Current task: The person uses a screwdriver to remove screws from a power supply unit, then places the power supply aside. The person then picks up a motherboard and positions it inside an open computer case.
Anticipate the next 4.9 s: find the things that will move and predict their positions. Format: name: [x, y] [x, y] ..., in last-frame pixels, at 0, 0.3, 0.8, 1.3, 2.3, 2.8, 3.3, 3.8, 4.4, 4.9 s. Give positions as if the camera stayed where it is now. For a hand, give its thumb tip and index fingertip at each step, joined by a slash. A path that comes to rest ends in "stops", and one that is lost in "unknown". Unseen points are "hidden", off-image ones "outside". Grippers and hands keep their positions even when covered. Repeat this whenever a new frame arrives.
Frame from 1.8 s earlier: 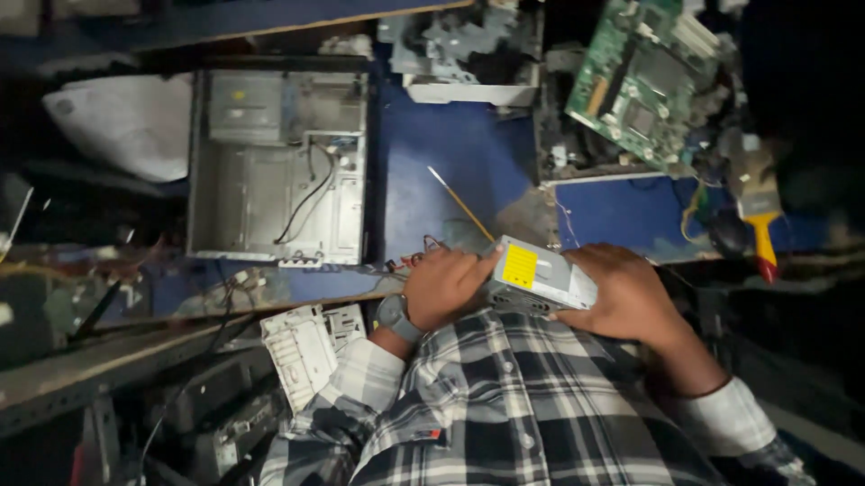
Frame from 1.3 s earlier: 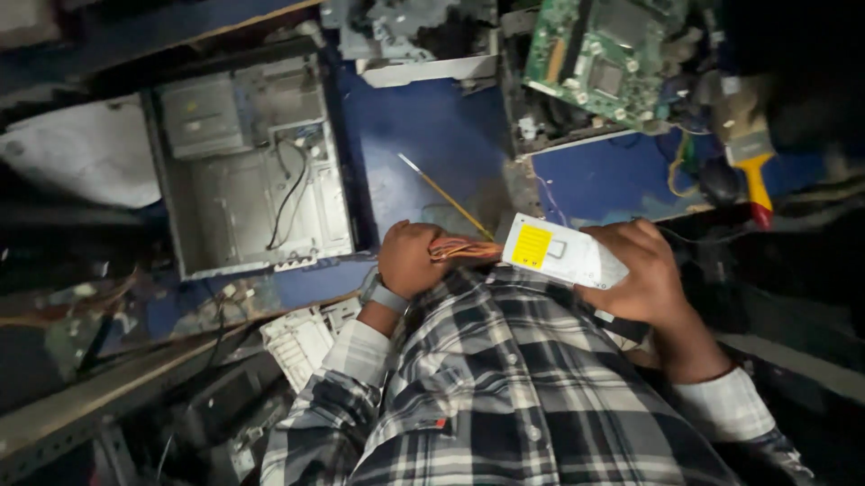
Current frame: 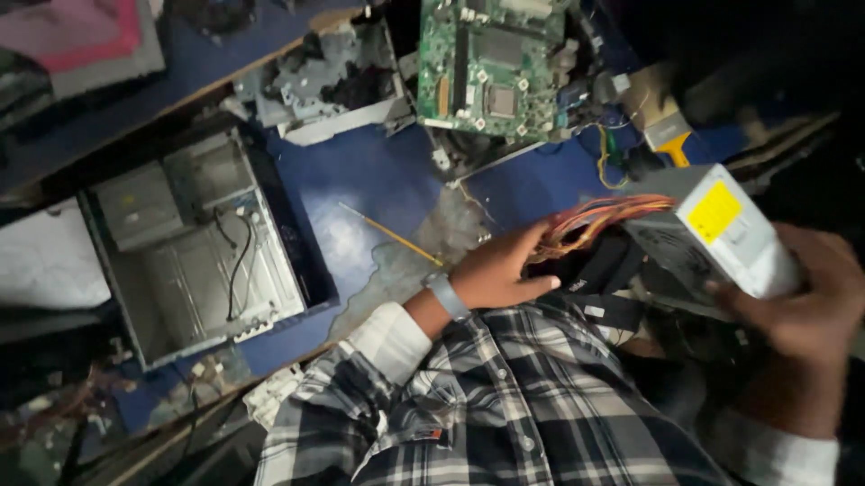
grey power supply with yellow label and wires: [716, 236] [767, 228] [794, 193] [664, 152] [608, 149] [543, 190] stops
long yellow screwdriver: [400, 240] [400, 240] [400, 240] [400, 240] [400, 240] [400, 240] [400, 232] [397, 236] [403, 216] [395, 196]
open metal computer case: [203, 247] [203, 247] [203, 247] [203, 247] [203, 247] [203, 247] [203, 247] [202, 251] [231, 243] [246, 244]
left hand: [556, 283]/[557, 214] [538, 264]/[542, 201] [471, 281]/[477, 272] [425, 293]/[428, 285] [602, 454]/[618, 412] unknown
right hand: [722, 286]/[761, 241] [734, 281]/[783, 248] [770, 238]/[797, 232] [656, 151]/[672, 154] [588, 141]/[617, 147] [534, 192]/[553, 176] [447, 268]/[444, 250] [431, 264]/[434, 245] [438, 253]/[441, 236] [405, 236]/[413, 221]

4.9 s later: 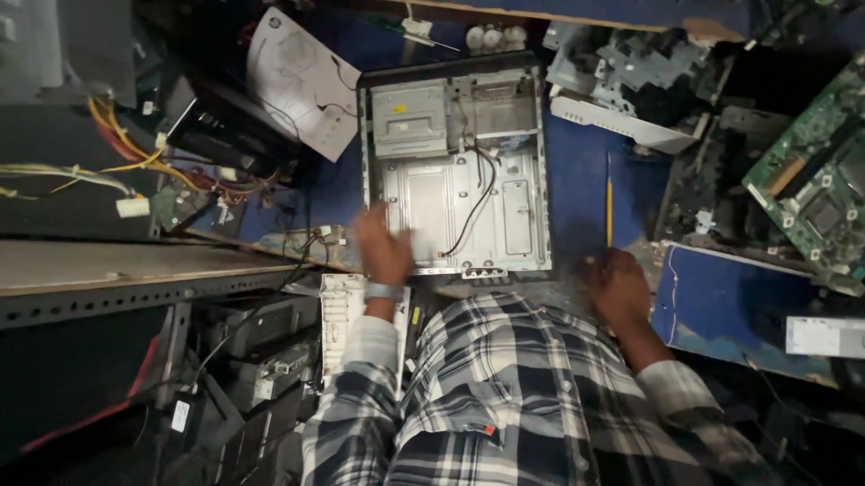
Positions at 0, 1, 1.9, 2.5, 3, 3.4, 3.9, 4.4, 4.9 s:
long yellow screwdriver: [610, 223] [607, 254] [622, 246] [630, 247] stops
open metal computer case: [456, 169] [473, 205] [476, 205] [505, 221] stops
black cable with yellow connector: [484, 196] [484, 196] [484, 196] [484, 196] [530, 217] [450, 195] [449, 169] [472, 128] [455, 143]
left hand: [408, 230]/[384, 204] [447, 311]/[432, 309] [464, 327]/[462, 308] [566, 336]/[550, 321] [537, 230]/[539, 227] [431, 193]/[434, 188] [444, 127]/[445, 118] [477, 133]/[478, 112] [466, 164]/[456, 132]
right hand: [587, 262]/[600, 254] [591, 228]/[599, 208] [592, 294]/[618, 284] [606, 286]/[625, 283] [599, 305]/[615, 291] [597, 301]/[607, 287] stops

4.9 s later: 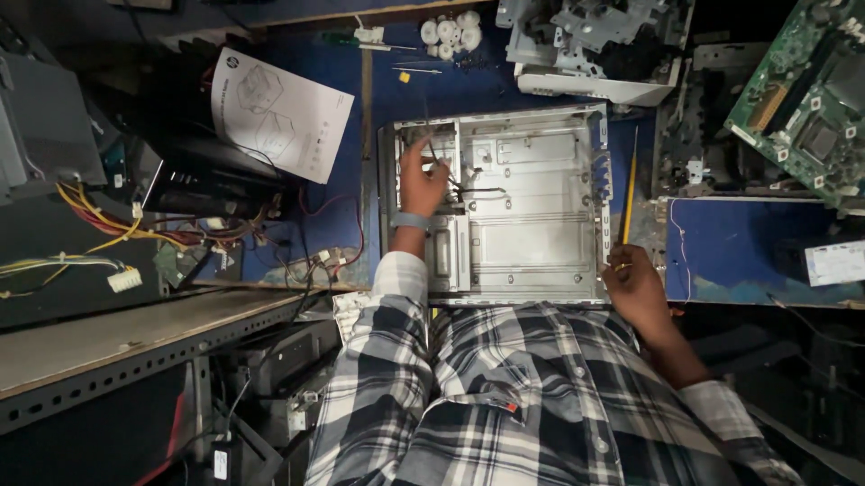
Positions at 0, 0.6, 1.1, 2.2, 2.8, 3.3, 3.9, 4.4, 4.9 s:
green motherboard: [806, 108] [806, 108] [806, 108] [847, 91] [843, 141] [839, 191] [524, 237] [487, 250] [523, 244]
black cable with yellow connector: [430, 142] [407, 194] [408, 205] [416, 218] stops
left hand: [446, 160]/[429, 130] [418, 196]/[401, 185] [446, 215]/[442, 204] [436, 262]/[429, 252] [444, 255]/[438, 241] [429, 251]/[428, 242] [456, 275]/[478, 261] [447, 274]/[455, 268] [469, 253]/[474, 254]
right hand: [605, 270]/[617, 250] [602, 268]/[615, 252] [607, 277]/[618, 258] [850, 82]/outside unknown

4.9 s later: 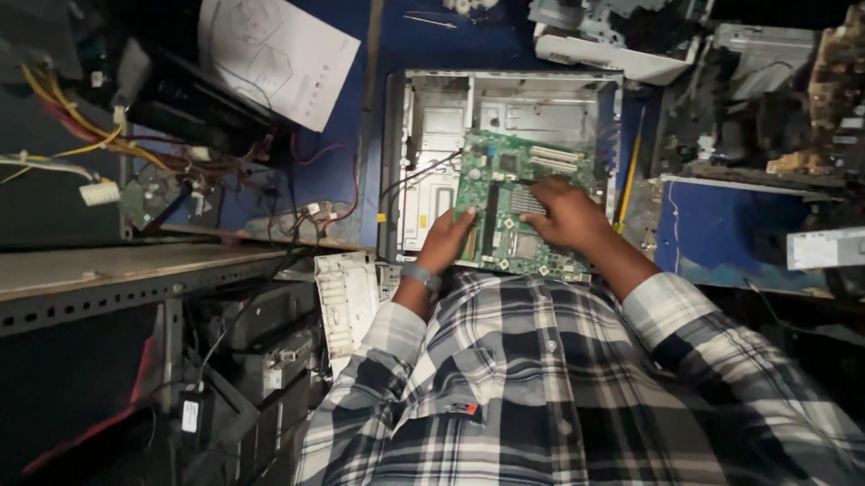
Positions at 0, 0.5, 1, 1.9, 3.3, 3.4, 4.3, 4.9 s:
green motherboard: [524, 207] [529, 196] [535, 190] [557, 195] [549, 175] [543, 180] [536, 195] [537, 196]
black cable with yellow connector: [416, 174] [416, 174] [416, 174] [416, 174] [428, 155] [427, 158] stops
left hand: [470, 211]/[473, 215] [466, 213]/[464, 206] [468, 211]/[462, 200] [473, 210]/[471, 186] [447, 169]/[445, 159] [446, 170]/[444, 160] [448, 175]/[446, 168] [450, 175]/[446, 168]
right hand: [523, 221]/[529, 190] [529, 208]/[533, 180] [532, 202]/[534, 170] [552, 207]/[554, 186] [553, 189]/[554, 177] [546, 193]/[547, 178] [527, 209]/[527, 181] [526, 210]/[526, 180]

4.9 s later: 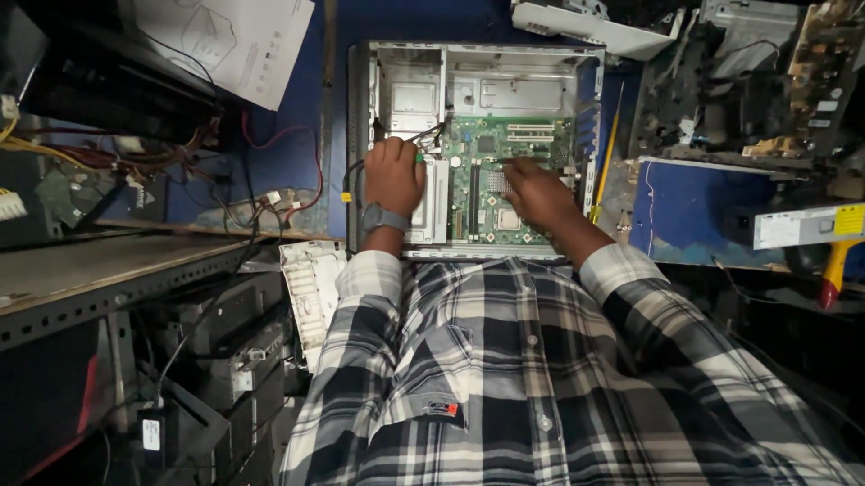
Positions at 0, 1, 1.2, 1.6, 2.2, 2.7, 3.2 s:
black cable with yellow connector: [392, 147] [391, 148] [394, 148] [404, 170] stops
left hand: [420, 159]/[415, 152] [417, 163]/[415, 153] [442, 168]/[431, 142] [506, 198]/[517, 173] [499, 187]/[511, 172] stops
right hand: [500, 196]/[500, 164] [524, 189]/[525, 162] [562, 175]/[559, 162] [573, 174]/[583, 158] [577, 176]/[579, 164] [564, 187]/[577, 169] [564, 184]/[575, 158]

